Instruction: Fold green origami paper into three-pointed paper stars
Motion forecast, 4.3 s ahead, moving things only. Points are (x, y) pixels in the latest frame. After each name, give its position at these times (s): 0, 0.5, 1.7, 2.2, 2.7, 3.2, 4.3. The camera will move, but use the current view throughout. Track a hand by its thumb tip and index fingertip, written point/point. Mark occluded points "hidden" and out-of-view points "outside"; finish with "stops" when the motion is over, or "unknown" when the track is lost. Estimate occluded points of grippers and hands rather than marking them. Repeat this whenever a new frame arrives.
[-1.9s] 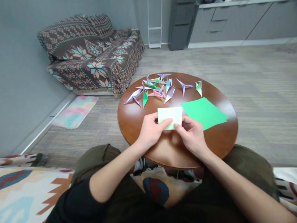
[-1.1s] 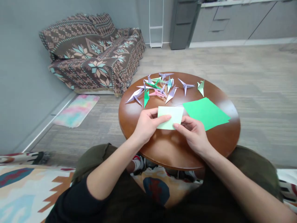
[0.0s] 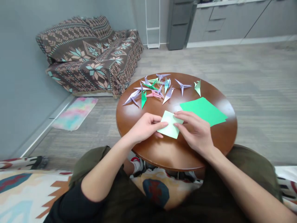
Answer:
light green folded origami paper: (170, 125) (168, 129) (171, 133) (172, 133) (173, 135) (171, 138) (166, 149)
left hand: (173, 125)/(170, 131) (167, 112)/(172, 128) (175, 128)/(175, 129) (175, 130)/(177, 133) (175, 132)/(177, 137) (172, 135)/(172, 140) (169, 147)/(167, 152)
right hand: (176, 124)/(173, 117) (175, 125)/(175, 127) (174, 131)/(176, 127) (174, 130)/(176, 131) (175, 129)/(176, 131) (171, 131)/(173, 133) (172, 145)/(172, 146)

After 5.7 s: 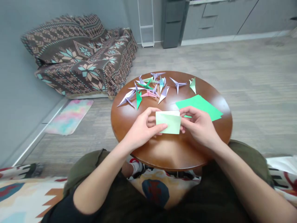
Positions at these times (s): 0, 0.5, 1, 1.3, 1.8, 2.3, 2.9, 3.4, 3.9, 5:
light green folded origami paper: (168, 122) (167, 126) (170, 128) (172, 125) (169, 127) (169, 126) (168, 128) (168, 130) (167, 124) (163, 124)
left hand: (170, 125)/(162, 115) (167, 128)/(165, 130) (162, 128)/(162, 129) (153, 119)/(153, 120) (167, 125)/(162, 128) (173, 126)/(164, 125) (172, 130)/(169, 114) (169, 126)/(167, 121) (168, 125)/(166, 115) (164, 122)/(160, 116)
right hand: (173, 119)/(178, 117) (170, 126)/(172, 129) (169, 129)/(168, 129) (172, 125)/(170, 124) (169, 124)/(168, 117) (168, 128)/(170, 125) (172, 128)/(171, 132) (172, 124)/(174, 127) (171, 125)/(171, 126) (168, 125)/(166, 125)

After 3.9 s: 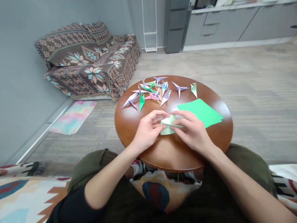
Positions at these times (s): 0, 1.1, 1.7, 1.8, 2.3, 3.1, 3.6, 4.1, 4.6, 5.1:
light green folded origami paper: (169, 126) (165, 125) (176, 135) (176, 132) (177, 129) (178, 130) (179, 135) (181, 134) (181, 139) (181, 140)
left hand: (170, 127)/(168, 117) (166, 123)/(163, 117) (174, 131)/(174, 131) (174, 129)/(173, 129) (171, 124)/(170, 125) (171, 129)/(169, 132) (178, 136)/(168, 138) (179, 134)/(169, 135) (178, 134)/(179, 135) (176, 133)/(179, 136)
right hand: (172, 126)/(173, 127) (169, 127)/(168, 127) (174, 125)/(176, 120) (175, 123)/(178, 114) (179, 119)/(181, 123) (175, 127)/(176, 127) (177, 123)/(182, 119) (184, 123)/(184, 120) (177, 131)/(181, 135) (179, 131)/(182, 133)

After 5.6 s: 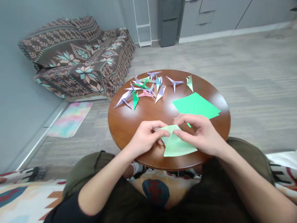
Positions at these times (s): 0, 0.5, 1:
right hand: (173, 133)/(176, 134) (175, 127)/(176, 130) (174, 128)/(179, 134)

